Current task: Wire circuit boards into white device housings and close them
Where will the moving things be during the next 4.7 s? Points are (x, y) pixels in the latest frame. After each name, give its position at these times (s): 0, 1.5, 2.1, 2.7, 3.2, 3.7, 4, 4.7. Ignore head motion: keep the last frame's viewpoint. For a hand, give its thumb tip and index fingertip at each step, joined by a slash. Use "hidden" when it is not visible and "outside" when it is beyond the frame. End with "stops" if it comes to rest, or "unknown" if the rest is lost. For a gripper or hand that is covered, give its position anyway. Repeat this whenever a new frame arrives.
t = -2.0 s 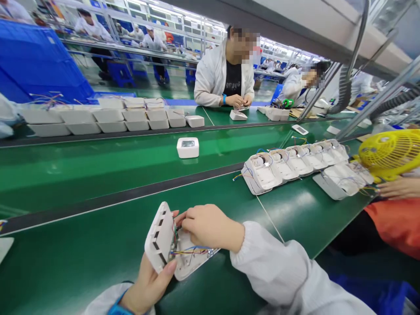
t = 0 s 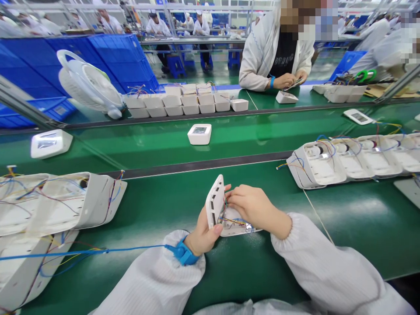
white display panel with circuit board: (215, 203) (227, 204) (242, 214) (246, 217) (245, 219) (239, 212) (240, 216) (235, 204)
white housing base with wires: (238, 225) (246, 224) (247, 227) hidden hidden (235, 197) (238, 198) (231, 189)
left hand: (220, 227)/(226, 191) (237, 228)/(226, 186) (242, 243)/(250, 198) (245, 247)/(247, 200) (243, 254)/(247, 205) (225, 207)/(225, 191) (227, 210)/(227, 197) (215, 198)/(220, 190)
right hand: (231, 203)/(226, 205) (235, 206)/(234, 210) (248, 195)/(241, 194) (233, 190)/(232, 186) (243, 176)/(232, 182) (239, 195)/(236, 180) (237, 197)/(236, 186) (235, 193)/(234, 177)

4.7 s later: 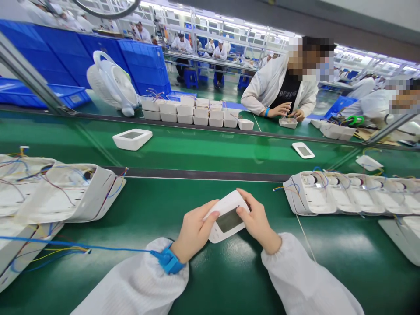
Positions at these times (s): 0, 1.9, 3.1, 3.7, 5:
white display panel with circuit board: (228, 219) (203, 140) stops
white housing base with wires: (226, 203) (139, 143) stops
white display panel with circuit board: (303, 150) (303, 150) (303, 150) (259, 147) (246, 209)
left hand: (214, 209)/(219, 202) (268, 313)/(275, 294) (266, 310)/(276, 298) (232, 224)/(241, 221) unknown
right hand: (235, 207)/(235, 192) (226, 196)/(222, 194) (225, 196)/(222, 193) (247, 154)/(250, 152) (210, 210)/(212, 194)

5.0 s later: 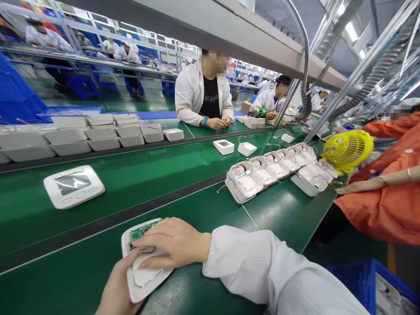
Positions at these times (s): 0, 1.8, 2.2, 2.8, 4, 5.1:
white housing base with wires: (247, 149) (247, 149) (219, 155) (163, 219) (165, 270) (165, 270)
right hand: (138, 264)/(137, 241) (192, 160)/(201, 151) (215, 155)/(219, 155) (189, 206)/(196, 213) (162, 251)/(157, 263) (162, 249)/(166, 255)

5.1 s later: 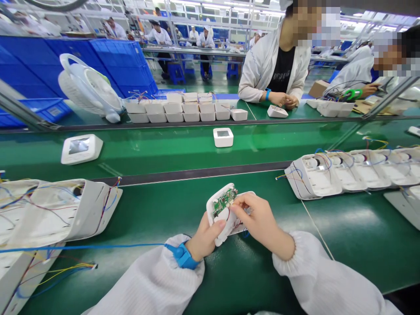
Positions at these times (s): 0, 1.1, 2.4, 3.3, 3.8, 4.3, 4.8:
left hand: (224, 219)/(230, 202) (222, 219)/(228, 205) (232, 232)/(230, 194) (227, 232)/(231, 199) (224, 235)/(231, 201) (227, 234)/(231, 200) (232, 231)/(237, 199)
right hand: (232, 206)/(235, 212) (233, 209)/(235, 192) (237, 211)/(237, 210) (236, 209)/(234, 211) (236, 208)/(233, 209) (237, 210)/(234, 213) (237, 211)/(234, 214)

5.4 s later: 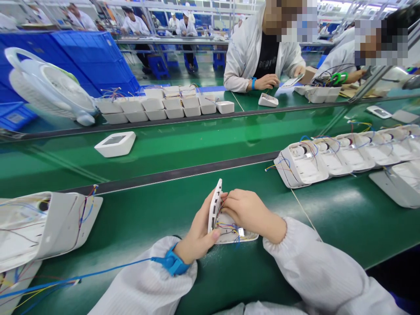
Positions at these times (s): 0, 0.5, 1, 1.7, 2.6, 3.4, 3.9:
white display panel with circuit board: (215, 207) (213, 207) (226, 211) (236, 221) (230, 222) (214, 200) (216, 217)
white housing base with wires: (234, 229) (233, 224) (243, 231) hidden (225, 205) (213, 186) (212, 207)
left hand: (219, 231)/(219, 193) (217, 232)/(220, 194) (234, 235)/(224, 192) (234, 238)/(238, 202) (221, 212)/(226, 201) (201, 197)/(191, 177) (216, 209)/(206, 193)
right hand: (222, 207)/(224, 209) (229, 232)/(230, 235) (232, 209)/(233, 213) (224, 195)/(225, 185) (220, 201)/(229, 193) (222, 207)/(224, 186) (217, 217)/(214, 196)

